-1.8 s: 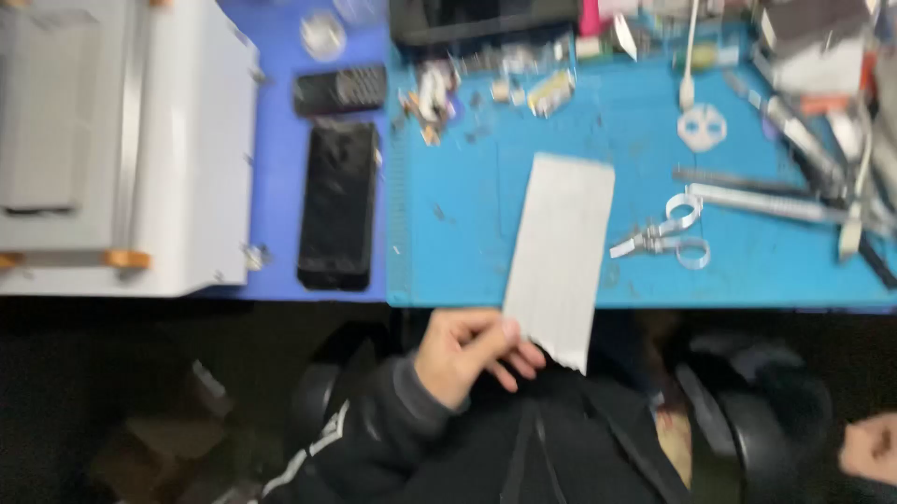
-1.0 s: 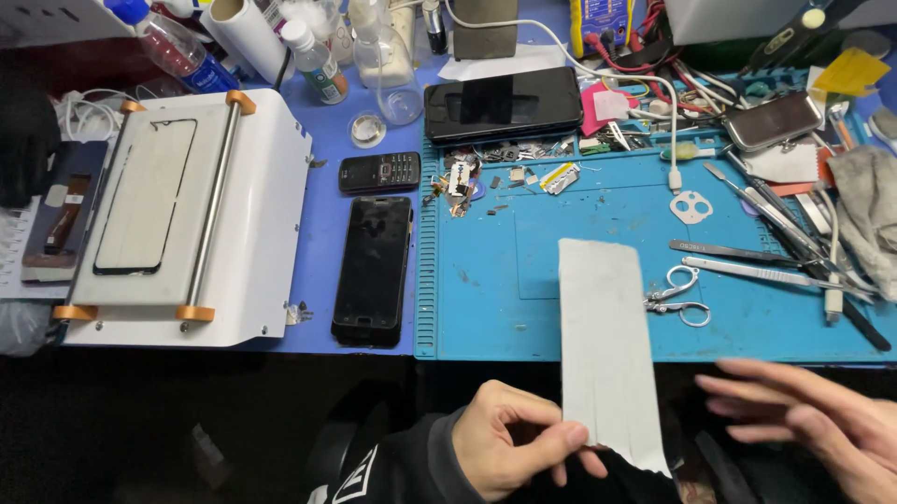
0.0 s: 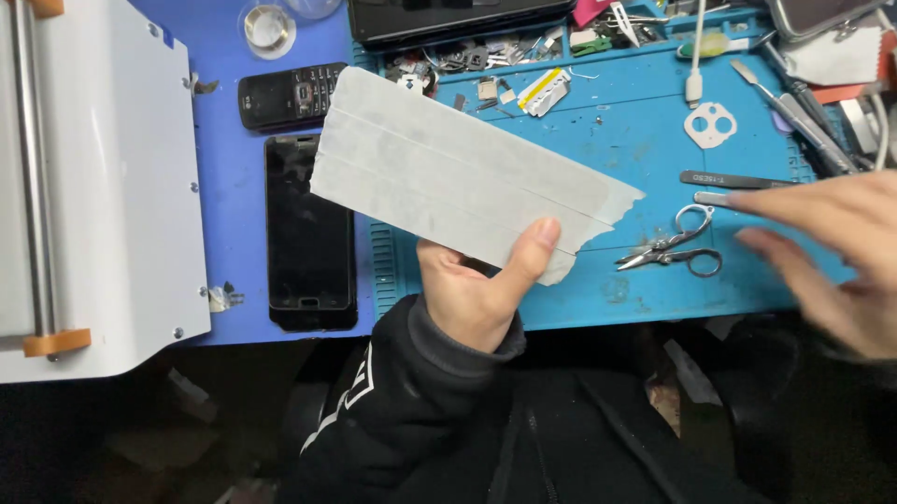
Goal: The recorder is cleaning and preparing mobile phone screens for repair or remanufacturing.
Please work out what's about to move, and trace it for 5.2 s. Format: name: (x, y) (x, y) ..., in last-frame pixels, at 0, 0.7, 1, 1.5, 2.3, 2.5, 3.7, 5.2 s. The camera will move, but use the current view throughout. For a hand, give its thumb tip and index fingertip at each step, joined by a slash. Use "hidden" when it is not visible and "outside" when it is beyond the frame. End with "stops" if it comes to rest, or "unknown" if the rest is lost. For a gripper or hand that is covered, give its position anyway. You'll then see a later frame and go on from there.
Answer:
phone screen covered in white tape: (460, 174) (458, 182) (452, 189) (452, 193) (456, 209) (454, 207) (469, 211) (482, 221)
small metal scissors: (671, 249) (667, 239) (615, 267) (568, 257) (568, 252) (567, 249) (578, 248) (585, 243)
left hand: (547, 235)/(529, 205) (519, 204)/(503, 151) (530, 204)/(500, 166) (526, 208)/(517, 181) (541, 220)/(533, 196) (540, 220)/(533, 197) (549, 229)/(539, 201) (561, 241)/(555, 217)
right hand: (766, 228)/(744, 187) (708, 267)/(686, 227) (600, 297)/(626, 270) (550, 296)/(583, 266) (555, 283)/(585, 256) (555, 281)/(586, 255) (573, 279)/(599, 258) (582, 272)/(610, 248)

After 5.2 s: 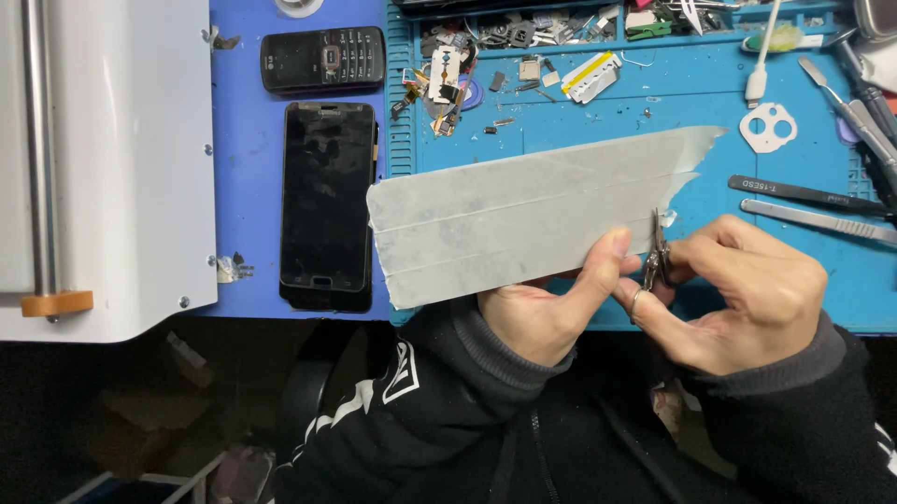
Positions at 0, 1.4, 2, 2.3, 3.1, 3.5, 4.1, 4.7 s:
phone screen covered in white tape: (530, 220) (529, 227) (545, 221) (540, 217) (545, 218) (554, 225) (554, 229) (560, 232)
small metal scissors: (656, 260) (660, 252) (679, 248) (676, 245) (683, 236) (698, 233) (700, 234) (711, 232)
left hand: (620, 252)/(615, 224) (623, 255)/(617, 225) (625, 260)/(624, 235) (621, 256)/(620, 231) (621, 255)/(623, 237) (625, 263)/(630, 237) (627, 265)/(633, 240) (630, 270)/(635, 246)
right hand: (630, 284)/(667, 261) (630, 274)/(663, 249) (639, 272)/(687, 250) (637, 270)/(683, 251) (647, 258)/(685, 248) (651, 261)/(682, 229) (657, 266)/(683, 241) (662, 265)/(691, 230)

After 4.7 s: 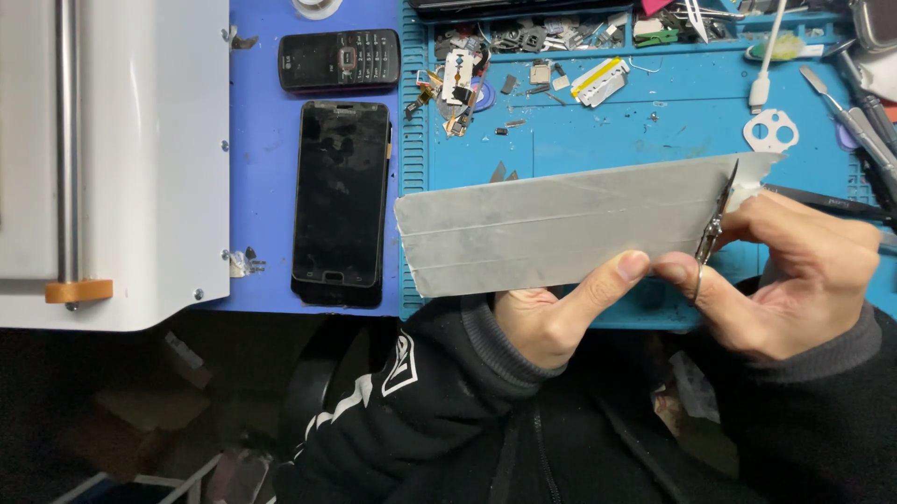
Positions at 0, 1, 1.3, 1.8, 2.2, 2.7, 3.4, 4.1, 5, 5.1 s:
phone screen covered in white tape: (565, 228) (567, 223) (575, 225) (581, 221) (595, 227) (600, 225) (604, 227) (560, 279) (540, 283) (543, 274)
small metal scissors: (712, 230) (719, 231) (745, 260) (750, 276) (778, 310) (776, 318) (821, 298) (710, 332) (761, 283) (751, 255)
left hand: (633, 264)/(638, 241) (631, 267)/(637, 236) (632, 276)/(641, 241) (626, 281)/(637, 244) (640, 298)/(650, 250) (639, 299)/(647, 249) (644, 301)/(650, 254) (579, 383)/(589, 330) (542, 313)/(543, 288) (518, 313)/(547, 280)
right hand: (664, 261)/(693, 228) (679, 269)/(698, 240) (714, 296)/(718, 278) (723, 320)/(740, 308) (761, 358)/(785, 331) (763, 366)/(797, 341) (785, 342)/(811, 325) (698, 364)/(724, 324) (778, 308)/(753, 233) (782, 282)/(791, 200)

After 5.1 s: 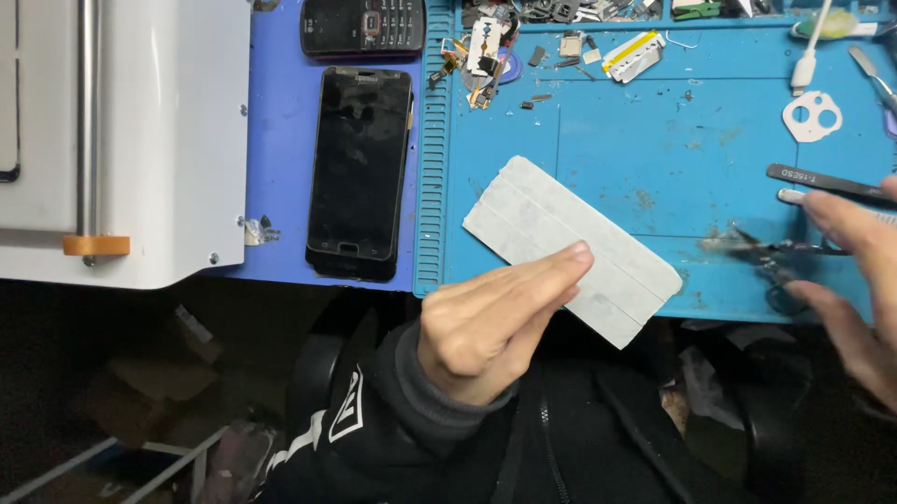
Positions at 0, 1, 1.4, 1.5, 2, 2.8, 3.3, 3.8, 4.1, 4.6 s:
phone screen covered in white tape: (572, 251) (560, 287) (582, 300) (585, 301) (611, 272) (562, 259) (659, 308) (630, 304) (624, 280) (636, 258)
small metal scissors: (771, 256) (778, 262) (778, 262) (778, 262) (778, 262) (778, 262) (766, 255) (892, 265) outside hidden
small white plate with camera holes: (812, 116) (812, 116) (812, 116) (812, 116) (812, 116) (812, 116) (812, 116) (812, 116) (812, 116) (796, 131)
left hand: (545, 286)/(578, 250) (608, 345)/(677, 322) (583, 324)/(640, 307) (564, 327)/(620, 315) (540, 294)/(579, 290) (614, 326)/(643, 299) (665, 429)/(702, 414) (565, 393)/(583, 386) (567, 371)/(582, 360) (588, 349)/(613, 333)
right hand: (801, 286)/(814, 203) (674, 313)/(668, 289) (822, 310)/(795, 293) unknown

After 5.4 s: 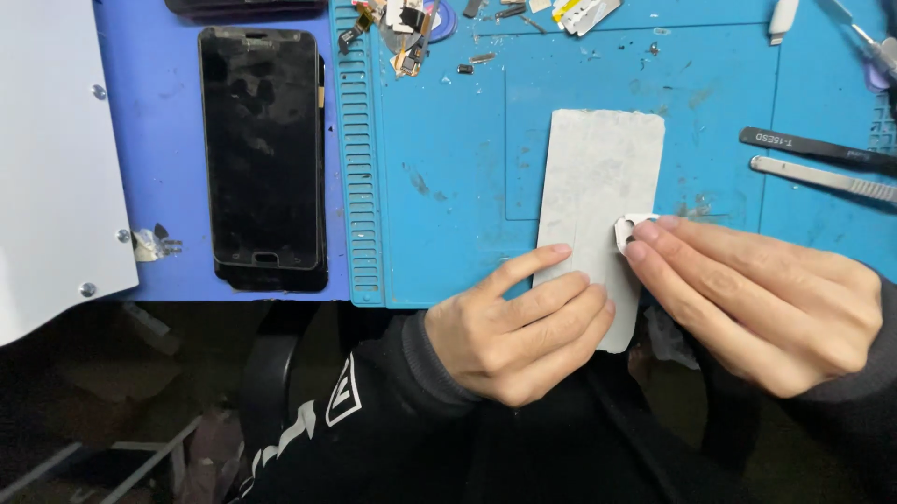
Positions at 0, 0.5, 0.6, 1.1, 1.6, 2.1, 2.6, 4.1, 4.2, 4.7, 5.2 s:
phone screen covered in white tape: (596, 228) (596, 226) (597, 226) (591, 226) (593, 227) (595, 238) (588, 241) (585, 237) (585, 238) (576, 235) (578, 231)
small white plate with camera holes: (636, 235) (628, 232) (621, 248) (638, 293) (642, 305) (712, 233) (711, 233) (707, 232) (689, 230) (624, 264) (622, 225)
left hand: (570, 327)/(599, 304) (566, 334)/(591, 305) (565, 332)/(590, 306) (565, 323)/(581, 318) (576, 317)/(585, 320) (573, 335)/(594, 329) (570, 330)/(585, 332) (583, 340)/(612, 324) (581, 343)/(607, 325) (568, 338)/(593, 312) (560, 339)/(586, 317)
right hand: (686, 264)/(644, 231) (664, 270)/(626, 239) (660, 298)/(622, 262) (805, 231)/(790, 179) (700, 319)/(654, 272) (832, 242)/(818, 179) (735, 306)/(679, 256) (749, 265)/(708, 235) (739, 255)/(692, 226) (669, 288)/(631, 250) (653, 269)/(621, 233)

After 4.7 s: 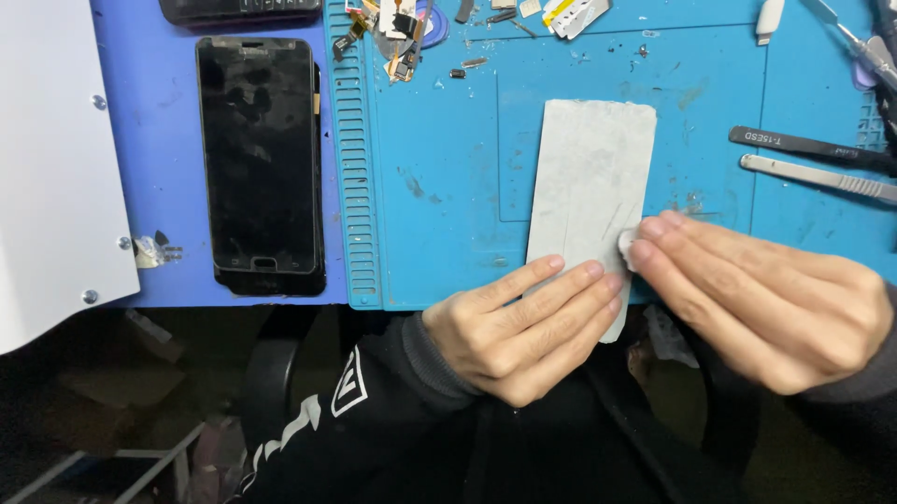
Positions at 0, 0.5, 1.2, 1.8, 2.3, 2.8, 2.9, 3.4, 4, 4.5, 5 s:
small white plate with camera holes: (635, 248) (633, 209) (616, 238) (656, 177) (647, 135) (639, 128) (598, 217) (577, 213) (553, 197) (554, 163) (568, 162)
left hand: (581, 322)/(605, 295) (573, 322)/(598, 301) (569, 332)/(594, 308) (572, 331)/(595, 309) (575, 327)/(599, 308) (576, 328)/(599, 310) (576, 331)/(598, 313) (572, 334)/(590, 314) stops
right hand: (683, 270)/(644, 233) (667, 252)/(634, 215) (663, 253)/(627, 218) (670, 249)/(637, 209) (678, 174)/(652, 139) (669, 193)/(636, 154) (662, 190)/(631, 155) (633, 237)/(590, 195) (624, 182)/(589, 148) (598, 190)/(554, 152) (603, 197)/(559, 162)

